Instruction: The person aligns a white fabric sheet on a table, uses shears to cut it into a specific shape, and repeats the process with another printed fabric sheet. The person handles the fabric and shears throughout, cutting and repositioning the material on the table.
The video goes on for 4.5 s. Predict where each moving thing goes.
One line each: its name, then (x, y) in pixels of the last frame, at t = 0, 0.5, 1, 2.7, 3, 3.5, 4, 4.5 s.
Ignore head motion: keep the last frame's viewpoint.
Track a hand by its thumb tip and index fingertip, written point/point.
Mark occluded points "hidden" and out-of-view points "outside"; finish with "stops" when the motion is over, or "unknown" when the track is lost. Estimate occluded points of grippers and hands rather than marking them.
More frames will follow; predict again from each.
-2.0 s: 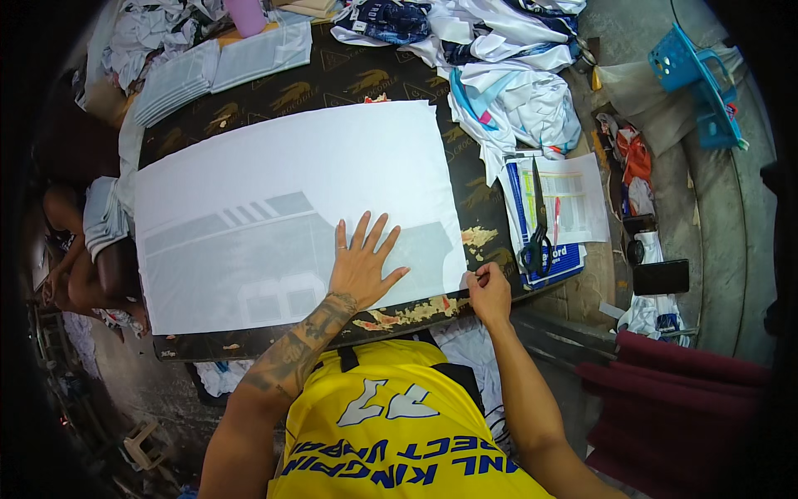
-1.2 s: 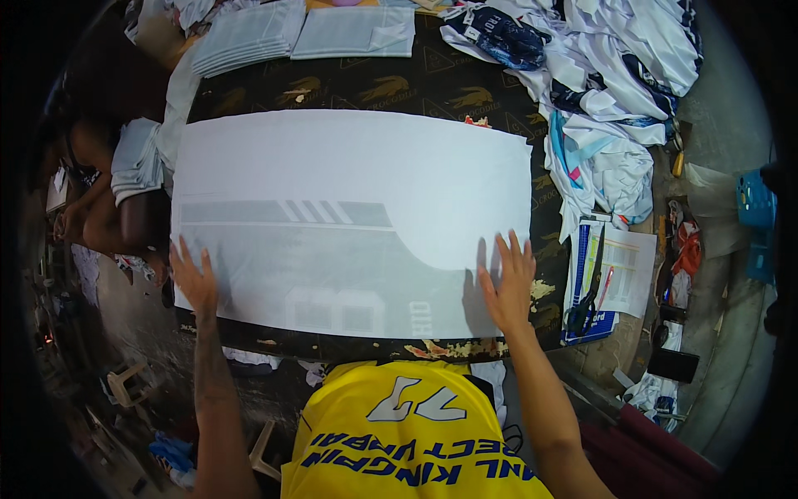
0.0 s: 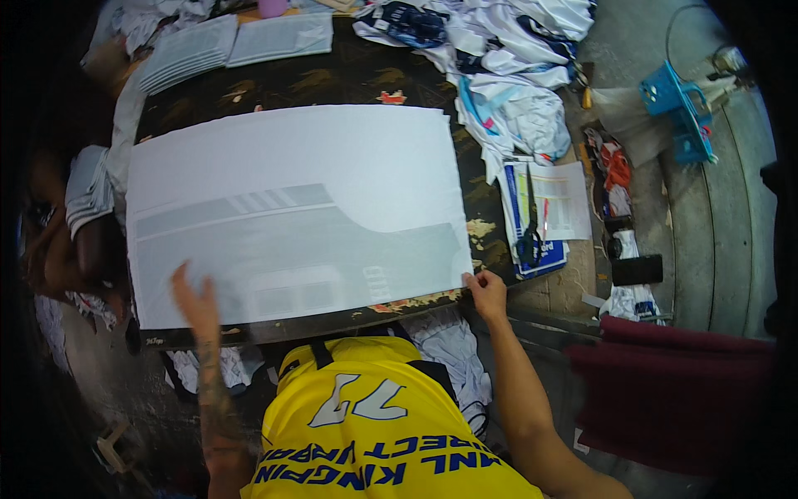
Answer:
white fabric sheet with faint number print: (299, 215) (318, 206) (315, 202) (224, 240) (262, 212) (282, 211) (283, 197) (283, 197)
white fabric sheet with navy jersey print: hidden hidden hidden hidden (366, 350) (358, 357) (343, 369) (302, 399)
left hand: (209, 282)/(188, 264) (425, 268)/(422, 228) (427, 274)/(423, 232) (185, 281)/(163, 264) (165, 300)/(157, 289) (139, 204)/(135, 194) (337, 393)/(343, 348) (133, 367)/(131, 350)
right hand: (466, 275)/(474, 285) (457, 280)/(467, 291) (469, 226)/(481, 237) unknown

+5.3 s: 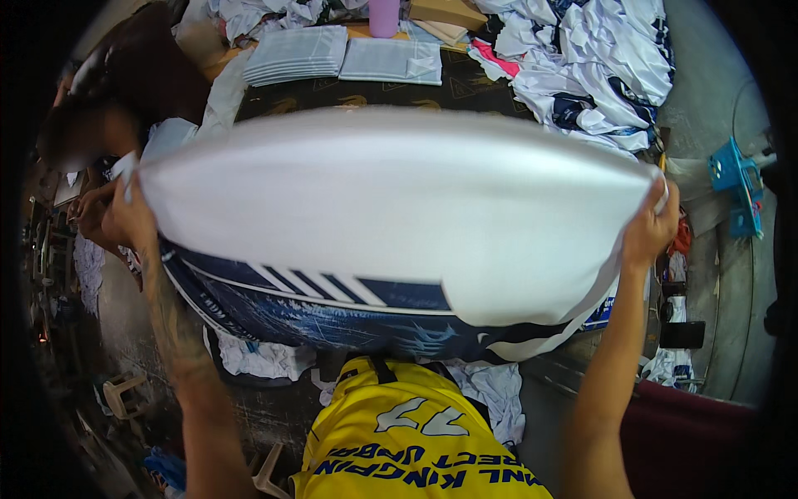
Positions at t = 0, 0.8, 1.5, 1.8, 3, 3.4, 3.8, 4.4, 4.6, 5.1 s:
white fabric sheet with navy jersey print: (393, 231) (353, 231) (361, 249) (373, 246) (384, 246) (385, 243) (392, 231) (431, 233) (404, 234) (339, 231)
left hand: (138, 181)/(128, 180) (212, 184)/(204, 177) (258, 350)/(272, 349) (294, 342)/(305, 331) (256, 147)/(251, 151) (257, 136)/(252, 140) (335, 190)/(328, 164) (486, 228)/(487, 210) (465, 246)/(459, 220) (207, 302)/(202, 304)
right hand: (656, 185)/(649, 187) (545, 180)/(552, 170) (481, 355)/(485, 349) (479, 358)/(481, 356) (542, 199)/(545, 211) (532, 182)/(537, 192) (539, 249)/(542, 253) (520, 320)/(525, 330) (525, 323)/(531, 331) (549, 317)/(555, 326)

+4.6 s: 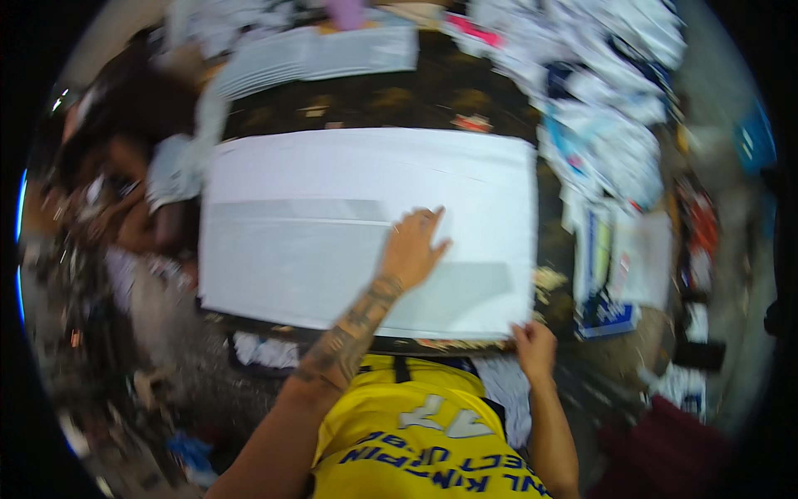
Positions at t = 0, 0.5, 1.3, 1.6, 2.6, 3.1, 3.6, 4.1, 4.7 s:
white fabric sheet with navy jersey print: (368, 233) (310, 231) (315, 245) (330, 241) (445, 240) (416, 237) (411, 246) (431, 237) (440, 247)
large shears with dark green handles: (596, 277) (596, 277) (596, 277) (596, 277) (596, 277) (596, 277) (596, 277) (608, 282) (482, 378)
left hand: (440, 243)/(433, 214) (211, 299)/(207, 300) (193, 293)/(190, 293) (206, 297)/(202, 296) (508, 205)/(515, 202) (358, 322)/(365, 311) (352, 327)/(353, 317) (498, 297)/(507, 284) (466, 332)/(467, 326)
right hand: (514, 326)/(522, 335) (548, 319)/(554, 330) (576, 313)/(579, 319) (555, 324)/(558, 328) (515, 341)/(521, 350) (525, 304)/(531, 319) (524, 324)/(530, 330) (588, 310)/(595, 312) (455, 408)/(463, 401)

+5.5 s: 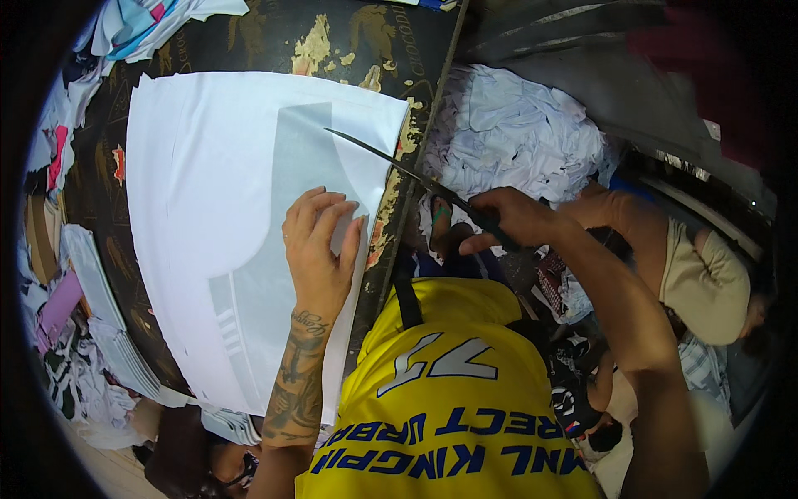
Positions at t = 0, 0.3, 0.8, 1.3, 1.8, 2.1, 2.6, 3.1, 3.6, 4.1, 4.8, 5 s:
white fabric sheet with navy jersey print: (243, 225) (244, 226) (248, 219) (248, 227) (238, 252) (238, 252) (239, 246) (247, 270) (263, 246) (271, 242) (273, 261) (262, 285)
large shears with dark green handles: (426, 183) (417, 200) (374, 208) (367, 183) (450, 115) (399, 102) (388, 105) (339, 20) (307, 42) (304, 56) (308, 101) (318, 121)
left hand: (356, 221)/(351, 208) (351, 227)/(350, 211) (337, 230)/(349, 210) (347, 232)/(357, 207) (410, 182)/(406, 155) (373, 185)/(358, 155) (373, 182)/(357, 155) (387, 116)/(343, 110) (394, 105)/(349, 107) (389, 106)/(348, 106) (390, 99)/(350, 102) (395, 135)/(361, 129)
right hand: (463, 255)/(476, 236) (432, 277)/(457, 263) (359, 289)/(389, 285) (370, 242)/(394, 258) (519, 153)/(527, 133) (468, 144)/(471, 122) (463, 150)/(493, 128) outside outside outside (373, 72)/(349, 29) (384, 108)/(371, 54)

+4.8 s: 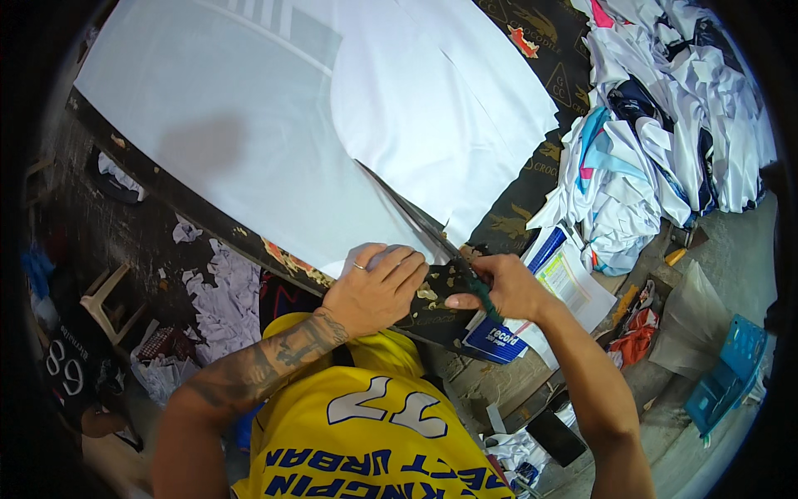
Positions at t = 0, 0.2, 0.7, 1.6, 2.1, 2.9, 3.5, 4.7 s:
white fabric sheet with navy jersey print: (312, 125) (305, 116) (296, 88) (286, 77) (282, 91) (266, 82) (273, 82) (273, 114)
large shears with dark green handles: (436, 237) (419, 241) (342, 221) (406, 168) (406, 93) (310, 19) outside (401, 199)
left hand: (409, 295)/(420, 268) (389, 304)/(402, 280) (256, 275)/(272, 265) (292, 129)/(315, 90) (302, 127)/(321, 91) (321, 143)/(338, 101) (322, 145)/(340, 101) outside
right hand: (442, 304)/(472, 287) (416, 308)/(448, 294) (302, 285)/(349, 299) (398, 221)/(428, 250) (423, 142)/(469, 145) (313, 56)/(376, 50) (249, 16)/(311, 2) (328, 236)/(334, 280)

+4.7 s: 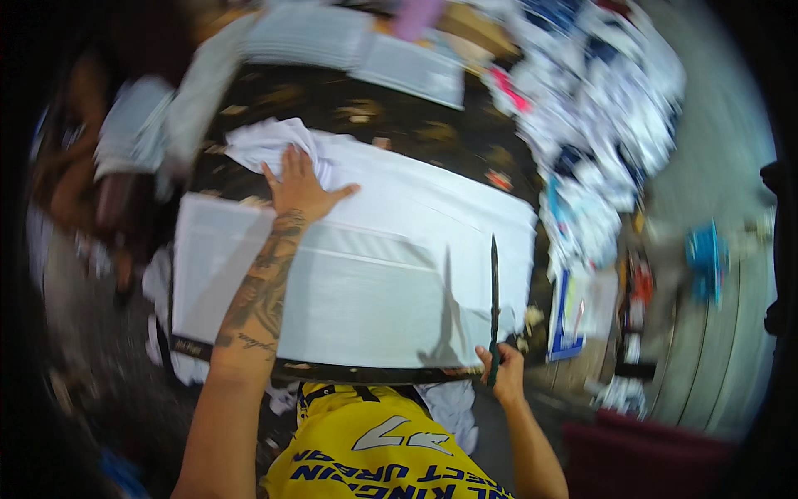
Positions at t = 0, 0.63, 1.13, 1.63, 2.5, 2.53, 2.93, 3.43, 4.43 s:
white fabric sheet with navy jersey print: (343, 293) (343, 293) (333, 278) (330, 280) (338, 290) (339, 290) (338, 297) (331, 293) (320, 263)
large shears with dark green handles: (495, 312) (452, 409) (406, 414) (426, 378) (441, 359) (442, 359) (452, 351) (508, 376) (485, 336)
white fabric offcut: (405, 200) (540, 487) hidden hidden hidden hidden hidden hidden hidden
left hand: (352, 198)/(309, 162) (501, 305)/(510, 288) (434, 360)/(435, 352) (433, 333)/(446, 319) (429, 337)/(438, 315) (428, 337)/(437, 315) (428, 338)/(437, 316) (453, 345)/(460, 333) (291, 209)/(263, 162)
right hand: (473, 348)/(484, 366) (423, 431)/(421, 450) (383, 433)/(377, 436) (395, 391)/(390, 405) (411, 367)/(401, 393) (412, 366)/(402, 392) (428, 351)/(414, 375) (488, 383)/(480, 405) (477, 374)/(487, 385)

